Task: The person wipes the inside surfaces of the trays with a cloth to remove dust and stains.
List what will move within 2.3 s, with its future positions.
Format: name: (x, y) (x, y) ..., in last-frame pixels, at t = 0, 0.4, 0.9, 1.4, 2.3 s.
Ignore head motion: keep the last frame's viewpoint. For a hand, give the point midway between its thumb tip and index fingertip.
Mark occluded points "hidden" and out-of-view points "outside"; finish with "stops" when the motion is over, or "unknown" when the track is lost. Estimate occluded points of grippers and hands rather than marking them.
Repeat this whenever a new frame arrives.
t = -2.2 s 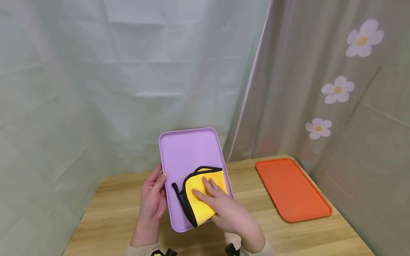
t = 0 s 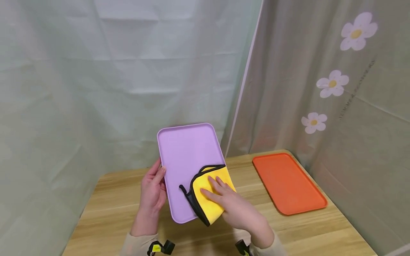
yellow cloth with black trim: (210, 193) (212, 193) (213, 193) (214, 194) (198, 207)
right hand: (208, 197) (209, 197) (210, 197) (209, 199) (191, 217)

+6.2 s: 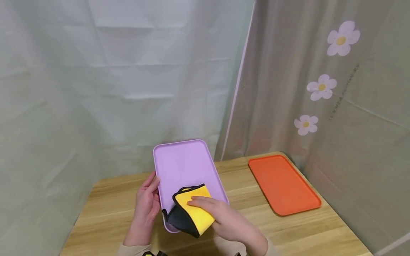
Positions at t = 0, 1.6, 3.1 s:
purple tray: (190, 184) (154, 213) hidden
yellow cloth with black trim: (192, 209) (245, 193) hidden
left hand: (152, 173) (117, 201) unknown
right hand: (193, 210) (248, 193) unknown

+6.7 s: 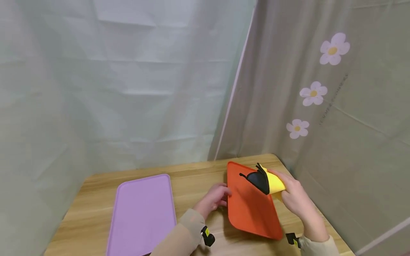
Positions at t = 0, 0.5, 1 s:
orange tray: (252, 200) (229, 195) (210, 188)
yellow cloth with black trim: (265, 181) (261, 171) (245, 160)
left hand: (224, 191) (203, 188) (183, 186)
right hand: (269, 180) (265, 170) (249, 157)

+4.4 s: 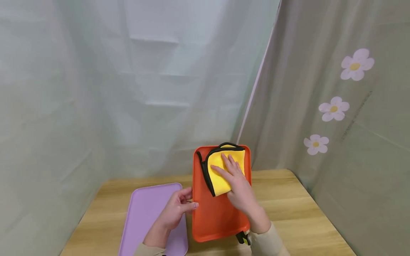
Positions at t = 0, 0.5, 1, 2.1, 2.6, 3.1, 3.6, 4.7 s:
yellow cloth with black trim: (224, 169) (229, 167) (228, 167) (225, 171) (216, 174) (213, 176) stops
left hand: (193, 200) (192, 197) (191, 196) stops
right hand: (218, 177) (223, 174) (223, 170) (216, 174) (211, 177) (207, 179) (204, 181) (204, 182)

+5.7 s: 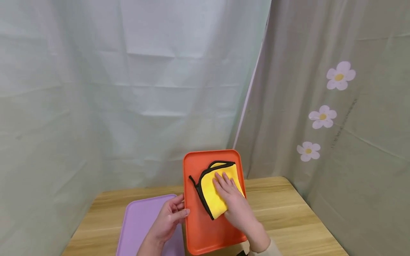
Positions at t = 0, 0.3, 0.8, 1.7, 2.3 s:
yellow cloth with black trim: hidden (224, 188) (225, 190) (213, 198) (206, 201)

